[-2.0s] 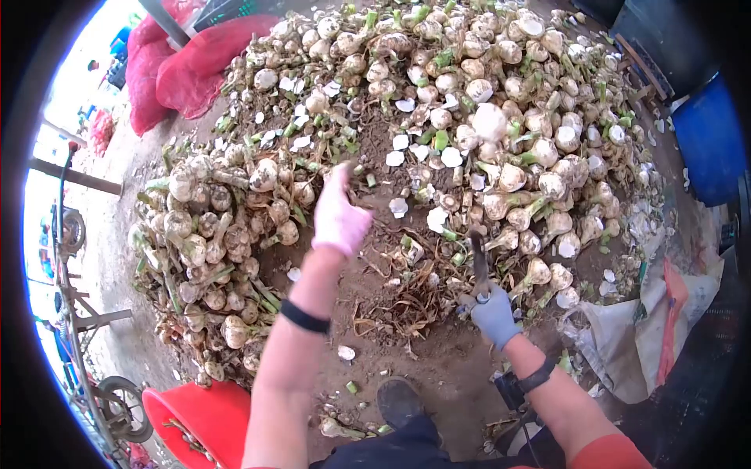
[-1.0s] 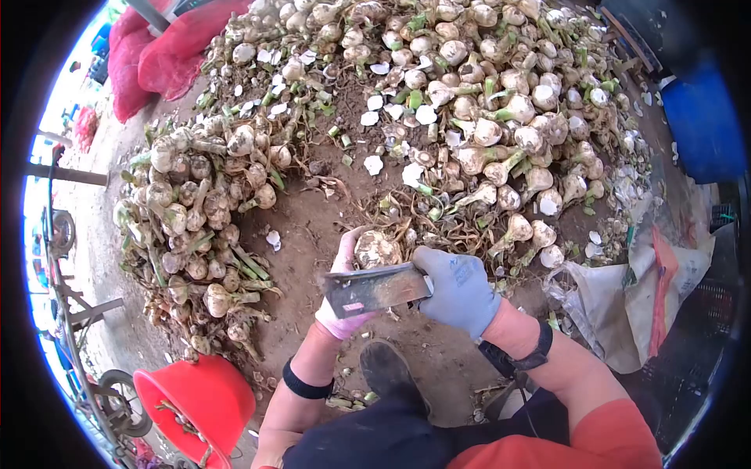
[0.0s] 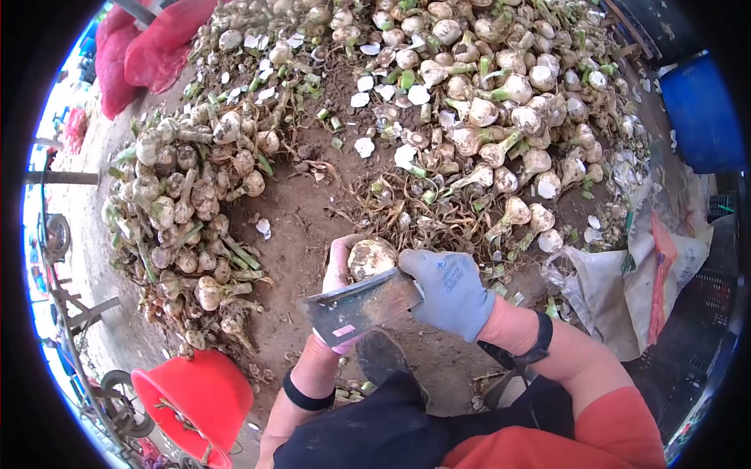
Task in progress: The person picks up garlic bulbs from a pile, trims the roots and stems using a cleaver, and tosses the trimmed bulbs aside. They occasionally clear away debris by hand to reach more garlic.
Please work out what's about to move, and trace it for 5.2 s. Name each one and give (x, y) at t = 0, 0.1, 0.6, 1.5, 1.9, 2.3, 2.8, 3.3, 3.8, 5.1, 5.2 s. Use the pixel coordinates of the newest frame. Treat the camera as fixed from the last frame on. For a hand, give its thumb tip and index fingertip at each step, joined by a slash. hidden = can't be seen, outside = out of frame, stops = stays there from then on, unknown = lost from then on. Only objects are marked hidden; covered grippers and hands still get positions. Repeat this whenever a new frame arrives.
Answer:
metal cleaver: (361, 307) (371, 304) (411, 227) (410, 236) (420, 212) (423, 216) (385, 264) (396, 263) (356, 304) (435, 208) (434, 207)
garlic bulb: (372, 259) (375, 263) (365, 259) (307, 245) (438, 48) hidden hidden hidden hidden hidden hidden
garlic bulb: (228, 127) (228, 127) (228, 127) (228, 127) (228, 127) (249, 160) (338, 257) (339, 245) (365, 257) (436, 111) (436, 111)
left hand: (403, 299)/(367, 238) (409, 302)/(370, 245) (400, 277)/(360, 228) (327, 241)/(323, 238) (277, 139)/(243, 109) (264, 174)/(241, 142) (362, 262)/(342, 237) (366, 267)/(324, 221) (392, 293)/(356, 227) (266, 150)/(257, 134) (268, 152)/(257, 136)
right hand: (401, 291)/(408, 273) (406, 288)/(409, 269) (431, 249)/(438, 236) (411, 254)/(426, 253) (410, 256)/(423, 253) (412, 253)/(423, 253) (400, 267)/(408, 252) (417, 288)/(415, 276) (399, 294)/(402, 274) (424, 245)/(434, 238) (424, 245)/(434, 239)

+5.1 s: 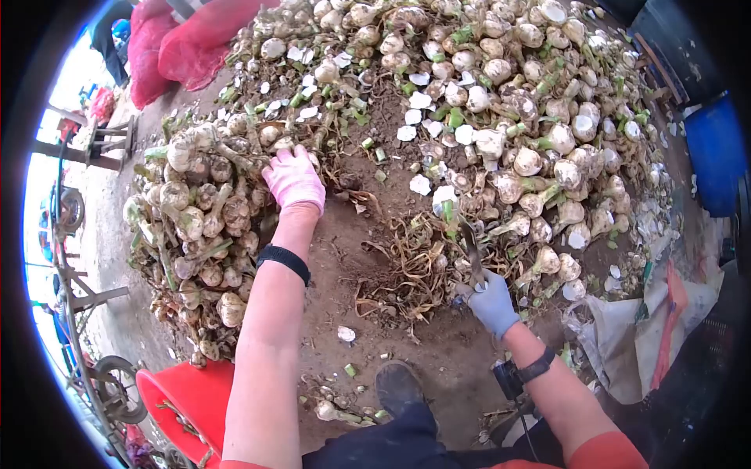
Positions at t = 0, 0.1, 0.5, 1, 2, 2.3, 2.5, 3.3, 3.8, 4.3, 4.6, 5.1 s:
metal cleaver: (472, 252) (471, 251) (466, 260) (444, 294) (406, 343) (404, 359) (403, 359) (472, 256) (470, 261) (471, 264) (403, 312) (403, 345)
garlic bulb: (307, 162) (309, 166) (359, 255) (397, 334) (409, 305) (410, 314) (408, 320) (545, 195) (549, 219) stops
small garlic bulb: hidden hidden (362, 297) (362, 297) (362, 297) (362, 297) (362, 297) (346, 293) hidden hidden hidden hidden
garlic bulb: (300, 251) (300, 251) (300, 251) (300, 251) (300, 251) (300, 251) (300, 251) (300, 251) (300, 251) (322, 235) (399, 292) (417, 322)
left hand: (307, 174)/(298, 155) (309, 176)/(298, 157) (365, 257)/(352, 232) (416, 340)/(400, 317) (434, 335)/(404, 278) (419, 325)/(409, 296) (426, 339)/(410, 304) (351, 303)/(339, 275) (180, 380)/(157, 359) (340, 237)/(316, 215) (415, 316)/(388, 266) (438, 340)/(417, 300)
right hand: (457, 288)/(467, 281) (457, 288)/(467, 282) (453, 297)/(467, 298) (446, 318)/(456, 307) (441, 339)/(448, 321) (438, 344)/(442, 324) (437, 336)/(442, 318) (456, 299)/(465, 297) (455, 302)/(470, 302) (456, 299)/(472, 299) (435, 315)/(445, 304) (439, 329)/(444, 311)

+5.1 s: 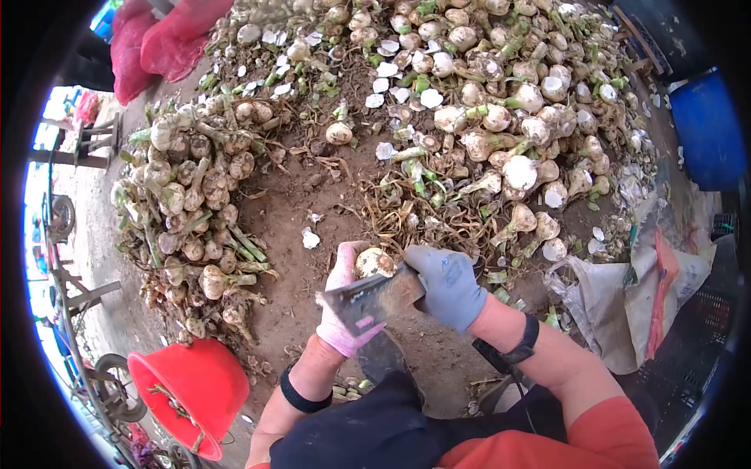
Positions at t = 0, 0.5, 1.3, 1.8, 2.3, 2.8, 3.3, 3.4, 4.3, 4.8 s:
metal cleaver: (372, 300) (421, 230) (439, 212) (438, 205) (402, 249) (405, 265) (410, 242) (396, 246) (366, 306) (436, 233)
garlic bulb: (374, 264) (347, 249) (412, 161) (408, 134) stops
garlic bulb: hidden hidden hidden (260, 197) (349, 241) (366, 270) (364, 242) (359, 231) (368, 258) (371, 242)
garlic bulb: hidden hidden hidden (193, 192) (295, 165) stops
left hand: (404, 291)/(379, 248) (366, 254)/(351, 235) (331, 192)/(315, 152) (271, 218)/(262, 198) (351, 267)/(346, 236) (370, 280)/(365, 255) (347, 261)/(341, 246) (346, 262)/(342, 246) (392, 278)/(365, 242) (402, 265)/(379, 222)
right hand: (408, 284)/(412, 263) (424, 253)/(437, 249) (420, 248)/(429, 242) (422, 248)/(438, 250) (407, 270)/(422, 262) (428, 268)/(432, 256) (413, 267)/(426, 259) (408, 269)/(419, 259) (401, 289)/(406, 268) (433, 249)/(444, 244)

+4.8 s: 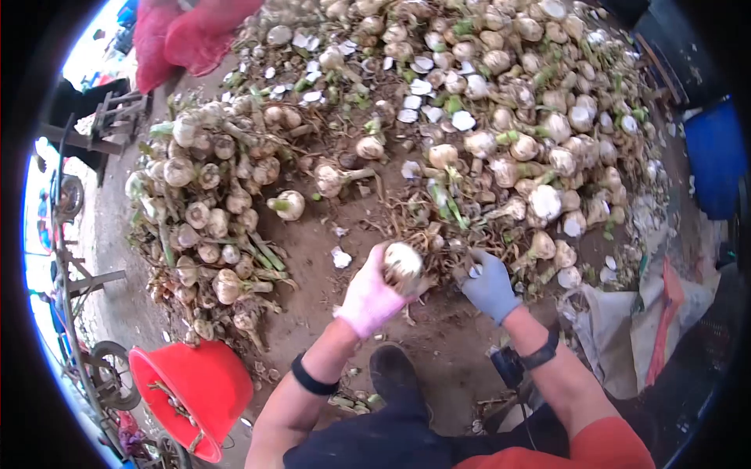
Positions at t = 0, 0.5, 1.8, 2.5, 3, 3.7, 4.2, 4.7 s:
metal cleaver: (460, 256) (462, 252) (398, 313) (445, 254) (452, 256) (395, 293) (395, 322) (441, 253)
garlic bulb: (329, 179) (348, 208) (410, 274) (400, 294) (492, 111) (451, 129) stops
garlic bulb: (290, 205) (290, 205) (290, 205) (290, 205) (326, 225) (400, 263) (402, 284) (379, 261)
left hand: (431, 287)/(410, 243) (365, 219)/(341, 185) (428, 304)/(407, 249) (430, 323)/(406, 272) (311, 193)/(308, 161) (411, 303)/(389, 241) (426, 313)/(401, 266) (398, 267)/(371, 233)
right hand: (457, 272)/(467, 267) (447, 275)/(459, 271) (436, 304)/(445, 288) (466, 272)/(473, 266) (440, 286)/(451, 281) (430, 296)/(438, 282) (432, 303)/(434, 284) (450, 277)/(459, 268)

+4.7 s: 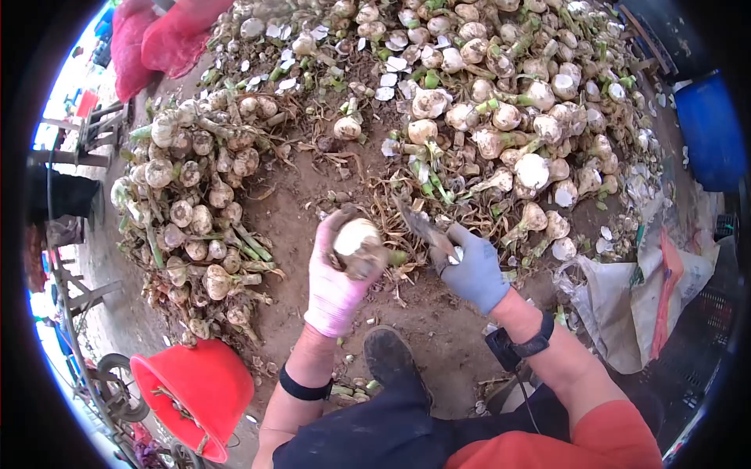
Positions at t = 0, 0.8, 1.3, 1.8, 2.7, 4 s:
metal cleaver: (426, 230) (449, 211) (436, 223) (438, 227) (388, 275) (404, 279)
garlic bulb: (357, 240) (386, 183) (446, 127) stops
garlic bulb: hidden hidden (197, 218) (332, 249) (373, 248) (333, 248)
left hand: (379, 246)/(349, 214) (365, 203)/(358, 177) (207, 228)/(179, 210) (357, 258)/(325, 220) (388, 279)/(367, 238) (359, 243)/(349, 229)
right hand: (436, 254)/(445, 244) (428, 253)/(437, 251) (426, 259)/(444, 259) (423, 269)/(441, 269) (414, 286)/(422, 269) (416, 284)/(429, 273)

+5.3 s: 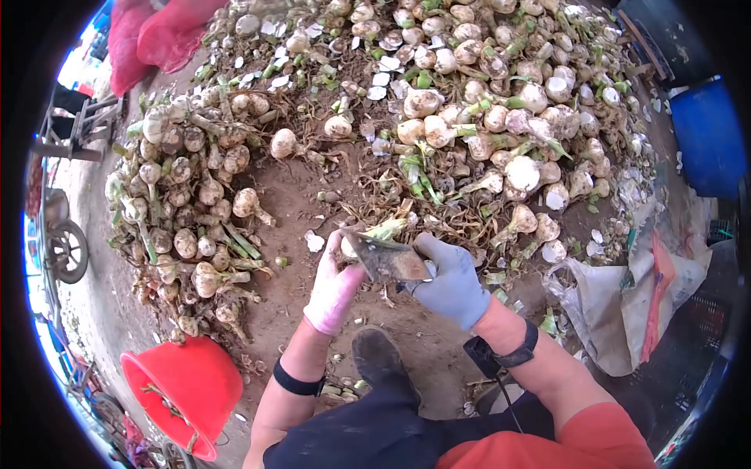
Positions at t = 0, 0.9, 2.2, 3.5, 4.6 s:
metal cleaver: (387, 259) (372, 279) (426, 219) (425, 224) (446, 215)
garlic bulb: (352, 246) (369, 242) (468, 77) hidden hidden
garlic bulb: (245, 203) (245, 203) (246, 199) (375, 281) (405, 157)
left hand: (371, 258)/(360, 227) (396, 277)/(363, 221) (266, 201)/(232, 183) (400, 293)/(365, 251) (369, 197)/(374, 164)
right hand: (403, 271)/(415, 255) (407, 279)/(414, 263) (413, 258)/(426, 256) (445, 244)/(449, 234) (427, 249)/(438, 246)

